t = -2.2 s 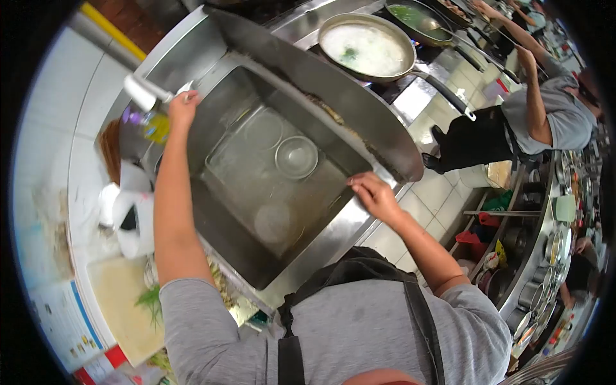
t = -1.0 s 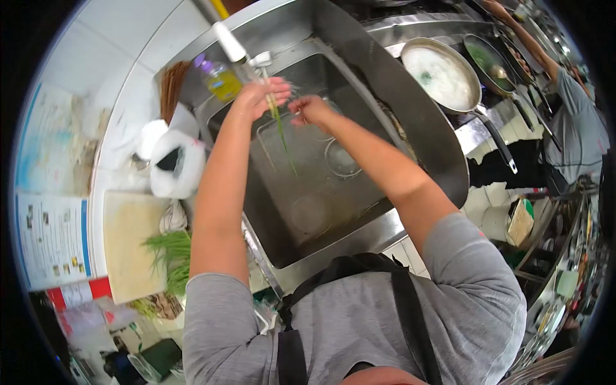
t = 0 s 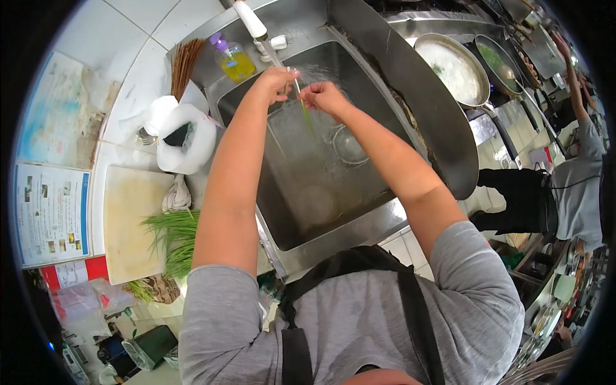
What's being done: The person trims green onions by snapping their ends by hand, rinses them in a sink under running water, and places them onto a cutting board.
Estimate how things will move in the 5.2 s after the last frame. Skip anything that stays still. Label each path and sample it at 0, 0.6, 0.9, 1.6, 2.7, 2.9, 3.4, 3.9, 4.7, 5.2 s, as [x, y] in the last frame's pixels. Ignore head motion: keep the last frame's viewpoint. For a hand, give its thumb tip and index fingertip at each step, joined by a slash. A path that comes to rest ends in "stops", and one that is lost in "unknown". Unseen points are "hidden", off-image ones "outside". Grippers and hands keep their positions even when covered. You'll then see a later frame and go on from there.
few green onion stalks: [303, 106] [296, 106] [294, 85] [354, 157] [274, 89] [276, 95] [310, 105] [306, 101] [270, 132] [183, 256]
left hand: [298, 71]/[300, 74] [267, 54]/[273, 59] [279, 57]/[286, 57] [364, 164]/[358, 159] [279, 67]/[276, 67] [285, 72]/[284, 70] [305, 77]/[311, 77] [296, 70]/[305, 69] [249, 97]/[254, 88] [102, 239]/[102, 230]
right hand: [301, 93]/[298, 96] [332, 159]/[332, 158] [373, 163]/[369, 162] [377, 156]/[372, 152] [281, 71]/[278, 64] [288, 78]/[288, 75] [316, 91]/[317, 93] [333, 92]/[332, 93] [336, 172]/[333, 166] [240, 289]/[231, 282]

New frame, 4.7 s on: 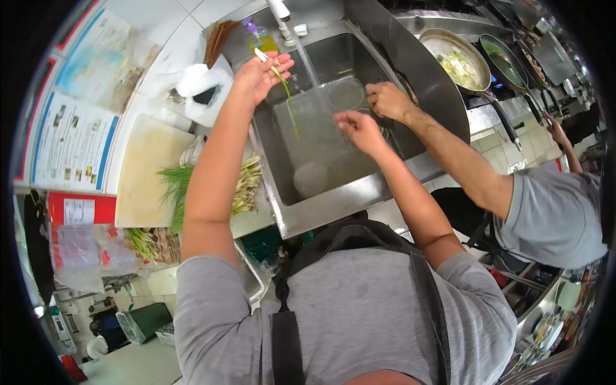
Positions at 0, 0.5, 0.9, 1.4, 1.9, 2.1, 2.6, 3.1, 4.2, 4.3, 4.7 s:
few green onion stalks: [286, 89] [200, 161] [146, 204] [221, 234] [278, 229] [271, 232] [182, 259] [169, 277] [182, 279] [177, 279] [173, 282]
left hand: [272, 58]/[276, 54] [129, 140]/[131, 132] [99, 213]/[100, 199] [150, 246]/[151, 226] [231, 242]/[236, 221] [224, 247]/[230, 227] [131, 272]/[132, 259] [123, 277]/[125, 265] [143, 280]/[145, 269] [139, 279]/[140, 269] [141, 286]/[141, 280]
right hand: [340, 129]/[338, 124] [238, 208]/[231, 206] [241, 259]/[240, 253] [316, 267]/[309, 253] [317, 269]/[313, 259] [321, 269]/[318, 263] [250, 291]/[251, 286] [222, 308]/[221, 304] [234, 310]/[235, 308] [232, 307]/[233, 306] [229, 276]/[228, 274]

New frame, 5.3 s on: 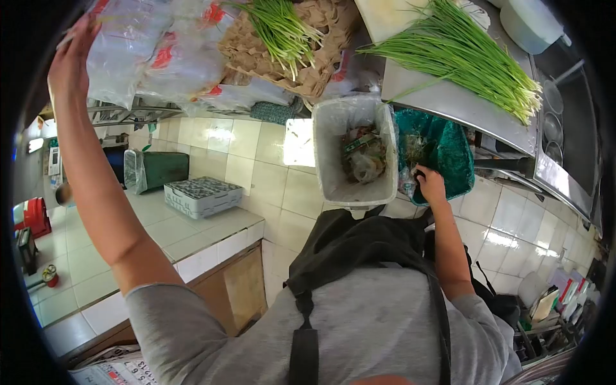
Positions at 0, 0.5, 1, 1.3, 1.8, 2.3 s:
few green onion stalks: [301, 62] [272, 27] [283, 31] stops
right hand: [420, 179]/[418, 168] [432, 186]/[431, 174] [539, 154]/[542, 151] [545, 122]/[557, 126] [552, 122]/[559, 122] [559, 132]/[564, 121]

